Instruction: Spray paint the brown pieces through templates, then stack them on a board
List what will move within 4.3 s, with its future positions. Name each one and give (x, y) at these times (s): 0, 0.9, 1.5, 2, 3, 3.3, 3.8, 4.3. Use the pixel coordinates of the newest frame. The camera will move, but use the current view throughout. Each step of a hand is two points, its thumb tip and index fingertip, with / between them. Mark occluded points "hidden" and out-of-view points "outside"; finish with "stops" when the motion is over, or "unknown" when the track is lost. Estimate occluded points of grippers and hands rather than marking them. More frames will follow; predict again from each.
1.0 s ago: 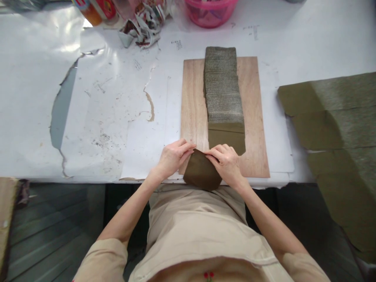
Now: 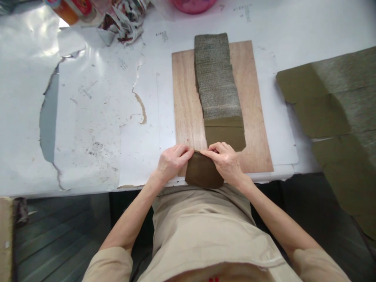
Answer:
left hand: (187, 154)/(193, 151) (190, 153)/(193, 151) (188, 154)/(194, 152) (188, 154)/(193, 152) (188, 156)/(194, 152) (190, 160)/(196, 151) (195, 164)/(203, 153) (197, 164)/(206, 154)
right hand: (212, 153)/(201, 153) (210, 153)/(201, 153) (211, 153)/(200, 153) (213, 154)/(203, 154) (213, 155)/(203, 153) (211, 155)/(203, 154) (224, 156)/(216, 155) (226, 157)/(217, 154)

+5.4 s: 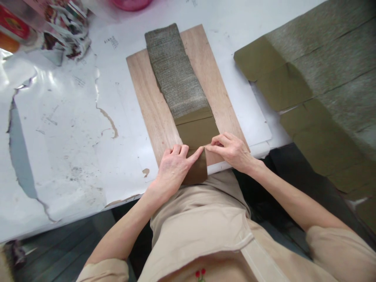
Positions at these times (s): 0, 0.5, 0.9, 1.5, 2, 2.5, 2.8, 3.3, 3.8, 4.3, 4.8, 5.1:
left hand: (185, 159)/(201, 149) (177, 162)/(184, 156) (174, 161)/(181, 155) (174, 161)/(180, 154) (183, 154)/(183, 158) (181, 155)/(182, 158) (182, 156)/(182, 157) (181, 154)/(182, 156) (190, 153)/(192, 148) stops
right hand: (214, 148)/(207, 149) (197, 153)/(200, 149) (199, 157)/(205, 149) (197, 157)/(202, 154) (195, 154)/(198, 148) (198, 149)/(199, 148) (198, 149)/(200, 148) (200, 147)/(200, 145) (196, 150)/(196, 150) (194, 152)/(195, 152) (195, 152)/(195, 155) (197, 149)/(198, 153)

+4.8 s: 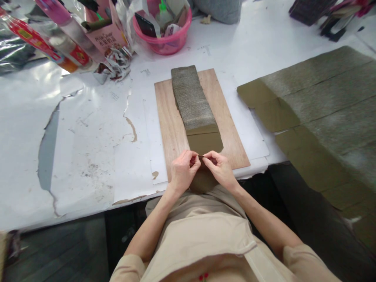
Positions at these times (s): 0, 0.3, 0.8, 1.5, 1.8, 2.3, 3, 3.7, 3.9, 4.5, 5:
olive-brown fabric piece: (203, 176) (202, 177) (203, 176) (202, 174) (203, 174) (186, 177) (190, 178) stops
left hand: (196, 158)/(197, 159) (198, 157)/(199, 158) (200, 158)/(201, 159) (194, 156)/(193, 155) (194, 160)/(196, 152) (188, 162)/(190, 162) (191, 168)/(198, 165) (191, 169)/(201, 163) stops
right hand: (203, 159)/(202, 161) (204, 157)/(205, 160) (204, 157)/(204, 160) (206, 155)/(206, 159) (207, 155)/(206, 158) (208, 168)/(207, 167) (205, 164)/(201, 164) (207, 164)/(202, 166) (209, 164)/(202, 165) (209, 165)/(205, 163) (209, 165)/(205, 165)

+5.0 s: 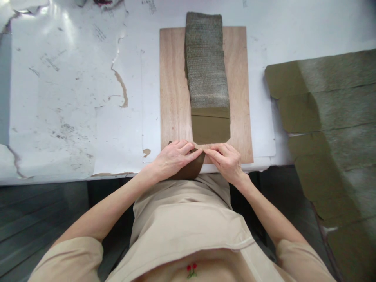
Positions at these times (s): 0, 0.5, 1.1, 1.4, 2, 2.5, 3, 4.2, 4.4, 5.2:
left hand: (190, 155)/(201, 150) (190, 156)/(201, 149) (190, 157)/(202, 150) (191, 156)/(202, 151) (191, 156)/(200, 153) (191, 155)/(200, 154) (193, 156)/(201, 150) (185, 160)/(193, 153) (170, 156)/(179, 147) (171, 150)/(176, 143)
right hand: (210, 153)/(206, 152) (209, 153)/(206, 154) (211, 154)/(207, 152) (210, 154)/(207, 152) (208, 153)/(205, 154) (208, 155)/(203, 155) (208, 156)/(204, 156) (209, 156)/(201, 151) (211, 157)/(202, 151) (197, 153)/(202, 156)

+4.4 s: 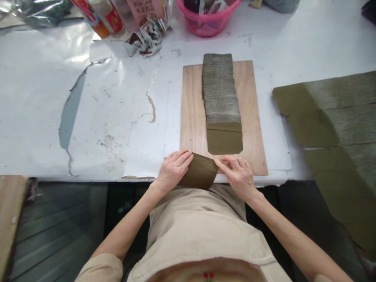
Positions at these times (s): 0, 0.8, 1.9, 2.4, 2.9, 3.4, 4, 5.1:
olive-brown fabric piece: (198, 170) (197, 170) (196, 170) (199, 167) (200, 166) (169, 151) (152, 149) (150, 149)
olive-brown fabric piece: (225, 142) (225, 142) (225, 142) (225, 142) (225, 142) (225, 142) (226, 134) (263, 133)
left hand: (187, 164)/(195, 157) (189, 159)/(193, 153) (184, 158)/(184, 149) (183, 157)/(183, 148) (193, 154)/(189, 141) (157, 141)/(150, 132) (143, 143)/(137, 135) (213, 147)/(218, 143)
right hand: (224, 168)/(216, 161) (211, 164)/(216, 165) (211, 162)/(212, 165) (210, 159)/(209, 153) (210, 160)/(212, 150) (221, 154)/(220, 148) (232, 144)/(229, 145) (259, 155)/(256, 154)

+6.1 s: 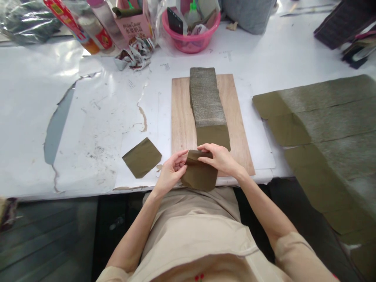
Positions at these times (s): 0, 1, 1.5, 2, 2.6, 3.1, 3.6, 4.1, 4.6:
left hand: (189, 166)/(188, 152) (192, 168)/(187, 154) (190, 172)/(187, 157) (183, 161)/(184, 156) (188, 156)/(187, 158) (186, 156)/(188, 158) (182, 160)/(189, 157) stops

